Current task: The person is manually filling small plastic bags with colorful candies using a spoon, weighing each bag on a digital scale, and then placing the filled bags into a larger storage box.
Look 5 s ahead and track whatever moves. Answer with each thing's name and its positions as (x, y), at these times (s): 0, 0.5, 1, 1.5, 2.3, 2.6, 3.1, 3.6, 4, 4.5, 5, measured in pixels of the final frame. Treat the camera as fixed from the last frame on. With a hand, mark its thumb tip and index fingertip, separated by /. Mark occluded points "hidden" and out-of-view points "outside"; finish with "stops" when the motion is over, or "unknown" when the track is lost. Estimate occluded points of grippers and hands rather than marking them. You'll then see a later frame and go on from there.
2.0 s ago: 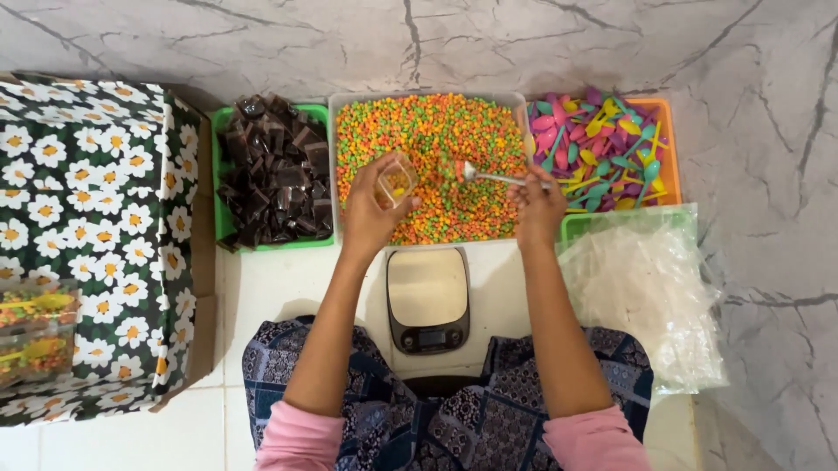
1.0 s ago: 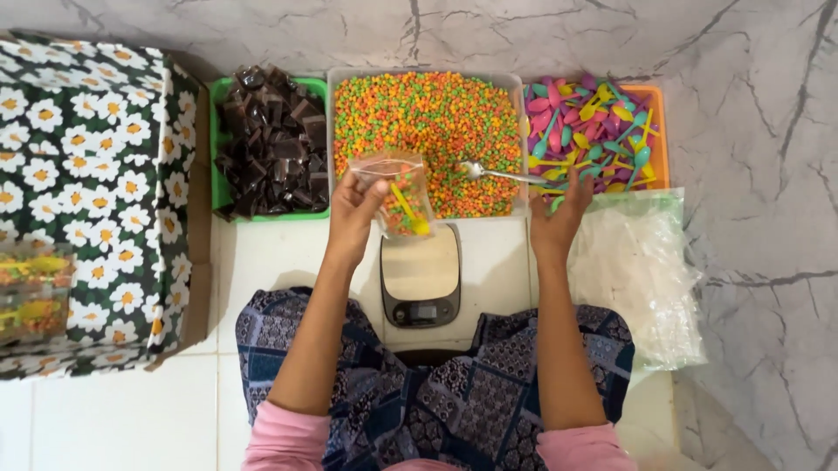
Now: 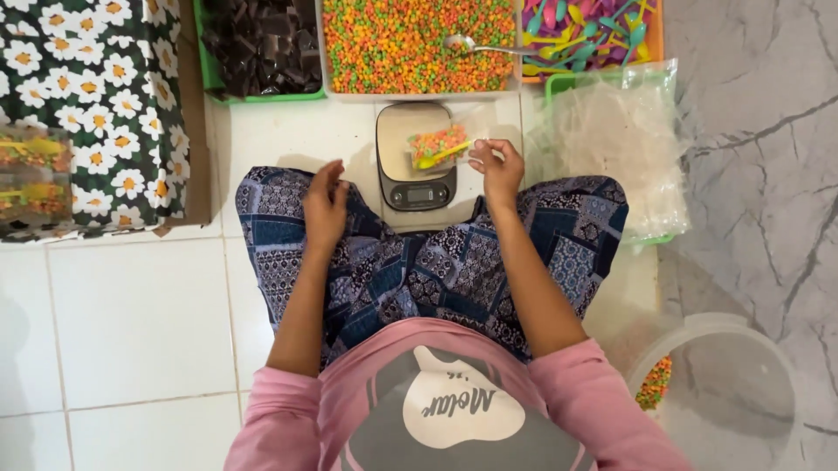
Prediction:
metal spoon: (491, 48) (491, 48) (491, 48) (491, 48) (491, 48) (495, 48) outside outside outside (496, 15) (497, 39)
small clear zip bag with candies and yellow spoon: (440, 145) (421, 151) (421, 151) (421, 151) (433, 96) (408, 62) (403, 32) (418, 25) (425, 18) (425, 25) (410, 33)
left hand: (346, 183)/(341, 160) (363, 200)/(362, 175) (362, 202)/(362, 180) (364, 204)/(365, 182) (446, 122)/(440, 94) (426, 84)/(408, 57) (418, 47)/(400, 26) (425, 43)/(413, 11) (437, 35)/(426, 2) (434, 41)/(423, 11) (418, 45)/(411, 24)
right hand: (478, 143)/(480, 144) (459, 157)/(474, 142) (481, 161)/(491, 148) (475, 161)/(485, 149) (466, 74)/(464, 71) (525, 50)/(543, 40) outside outside outside outside (521, 20)/(541, 2)

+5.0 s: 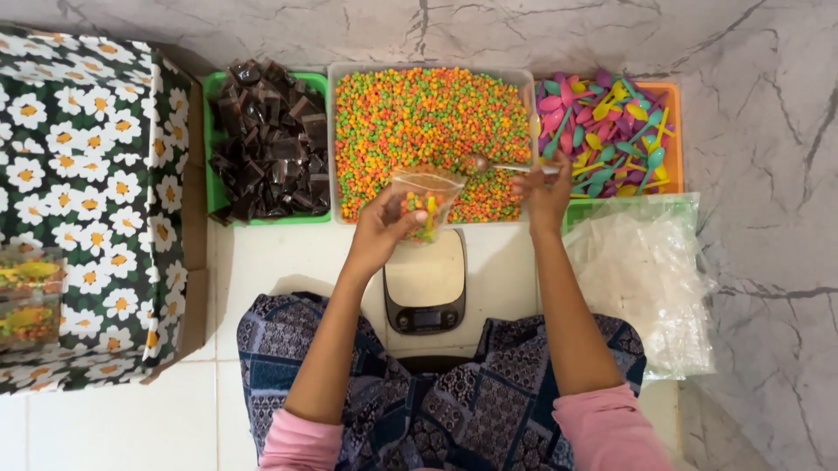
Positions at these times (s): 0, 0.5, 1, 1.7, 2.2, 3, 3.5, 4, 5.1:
small clear zip bag with candies and yellow spoon: (424, 203) (417, 282) (421, 294) (421, 294) (421, 294) (338, 241) (278, 198) (280, 205) outside
dark chocolate packet: hidden hidden hidden hidden hidden hidden (242, 146) (216, 166) outside
left hand: (432, 218)/(425, 194) (421, 298)/(406, 254) (373, 347)/(369, 321) (369, 352)/(366, 353) (363, 351)/(364, 336) (274, 226)/(274, 211) (258, 164)/(257, 151) (234, 162)/(225, 164) outside
right hand: (537, 165)/(558, 149) (444, 275)/(448, 267) (470, 299)/(480, 283) (498, 315)/(499, 301) (470, 295)/(482, 280) (377, 241)/(377, 236) (311, 198)/(309, 193) (306, 208)/(299, 206) outside

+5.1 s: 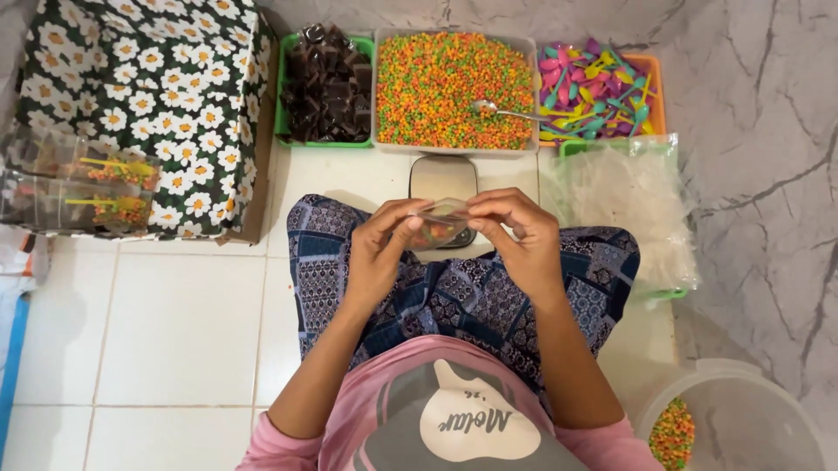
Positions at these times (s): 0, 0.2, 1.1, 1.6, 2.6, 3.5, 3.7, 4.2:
small clear zip bag with candies and yellow spoon: (440, 225) (437, 234) (442, 244) (434, 253) (452, 256) (454, 261) (450, 259) (447, 234)
dark chocolate packet: (444, 217) (444, 225) (446, 237) (443, 243) hidden hidden hidden hidden
left hand: (421, 220)/(432, 204) (419, 227)/(432, 211) (426, 237)/(441, 223) (417, 232)/(431, 220) (447, 244)/(438, 229) (449, 237)/(432, 235) (442, 232)/(428, 223) (446, 216)/(434, 205)
right hand: (471, 217)/(471, 209) (468, 222)/(460, 210) (468, 227)/(459, 220) (463, 238)/(443, 239) (466, 244)/(477, 202) (454, 236)/(473, 216) (457, 228)/(477, 205) (463, 211)/(487, 188)

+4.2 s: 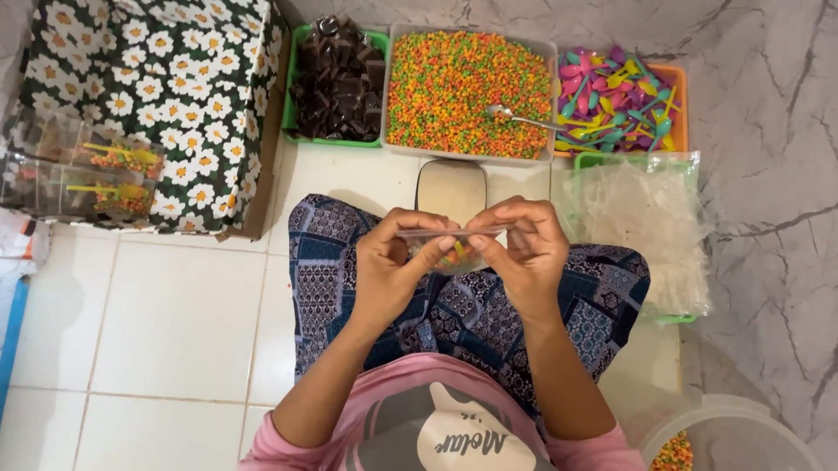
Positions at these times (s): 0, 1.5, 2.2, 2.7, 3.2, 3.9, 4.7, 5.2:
small clear zip bag with candies and yellow spoon: (454, 250) (127, 166) (142, 185) (159, 194) stops
small clear zip bag: hidden hidden hidden hidden hidden (651, 215) (578, 222) (483, 221)
left hand: (456, 241)/(444, 228) (66, 156)/(58, 153) (63, 182)/(48, 166) (192, 161)/(164, 143) (374, 217)/(371, 204) (373, 205)/(364, 200) (506, 204)/(505, 187) (481, 216)/(466, 178)
right hand: (474, 236)/(501, 214) (536, 206)/(540, 202) unknown

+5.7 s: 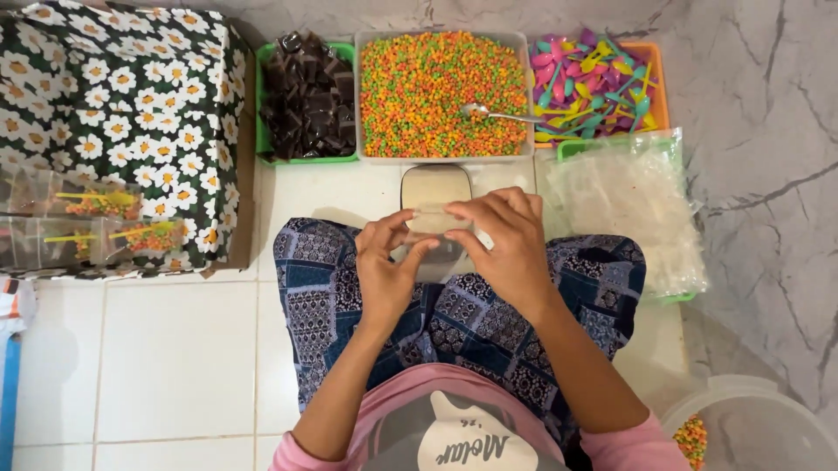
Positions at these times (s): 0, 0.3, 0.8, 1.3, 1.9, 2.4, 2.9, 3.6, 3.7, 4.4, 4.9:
small clear zip bag: (439, 241) (431, 245) (403, 228) (446, 205) (507, 151) (550, 109) (537, 110) (505, 149) (486, 156) (413, 144) (425, 117)
small yellow plastic spoon: hidden hidden hidden hidden hidden (608, 94) (602, 83) (510, 138) (491, 139) (415, 147) (427, 120)
left hand: (437, 241)/(418, 215) (429, 245)/(417, 221) (409, 255)/(412, 200) (462, 236)/(470, 182) (532, 169)/(524, 136) (571, 128)/(559, 87) (556, 131)/(547, 94) (525, 178)/(519, 113) (501, 183)/(498, 121) (445, 158)/(418, 118) (455, 134)/(428, 91)
right hand: (445, 227)/(443, 209) (444, 212)/(443, 215) (422, 223)/(432, 226) (460, 216)/(470, 217) (559, 138)/(559, 128) (594, 112)/(592, 91) (613, 91)/(616, 91) (508, 120)/(510, 132) (483, 140)/(489, 147) (538, 122)/(547, 113) (528, 121)/(535, 109)

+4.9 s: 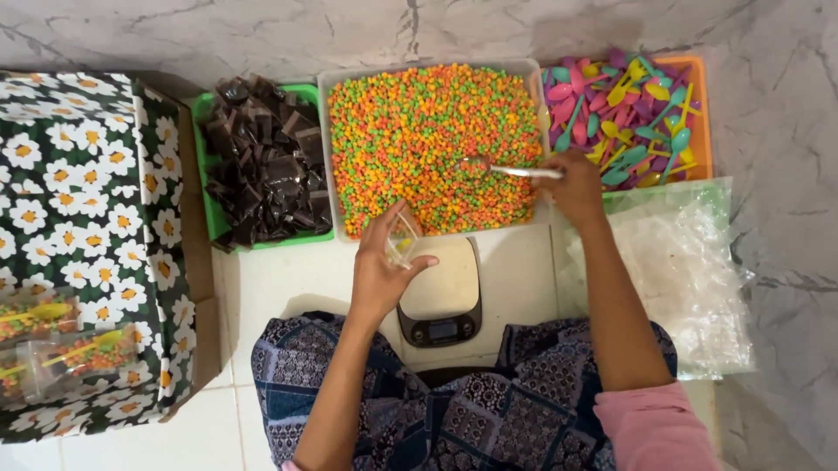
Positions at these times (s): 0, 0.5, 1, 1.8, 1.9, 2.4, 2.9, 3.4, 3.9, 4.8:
metal spoon: (513, 170) (508, 165) (520, 117) (520, 158) (501, 165) (508, 116) (529, 131) (494, 132) (453, 138) (516, 124)
small clear zip bag: (402, 239) (415, 225) (426, 168) (399, 191) (406, 193) (425, 164) (399, 169) (401, 170) (427, 156) (409, 163)
small yellow plastic spoon: (405, 243) (415, 228) (410, 214) (401, 192) (408, 197) (404, 185) (399, 173) hidden hidden hidden
left hand: (442, 261)/(404, 201) (454, 249)/(413, 184) (465, 180)/(422, 117) (440, 203)/(395, 146) (447, 213)/(400, 150) (461, 176)/(423, 112) (428, 181)/(394, 127) (433, 191)/(394, 135) (451, 174)/(423, 110) (443, 180)/(403, 118)
right hand: (534, 184)/(543, 169) (522, 150)/(520, 143) (546, 92)/(553, 69) (531, 147)/(529, 134) (520, 151)/(520, 142) (530, 87)/(535, 70) (547, 116)/(546, 101) (522, 116)/(527, 105) (451, 131)/(440, 106) (549, 105)/(556, 92)

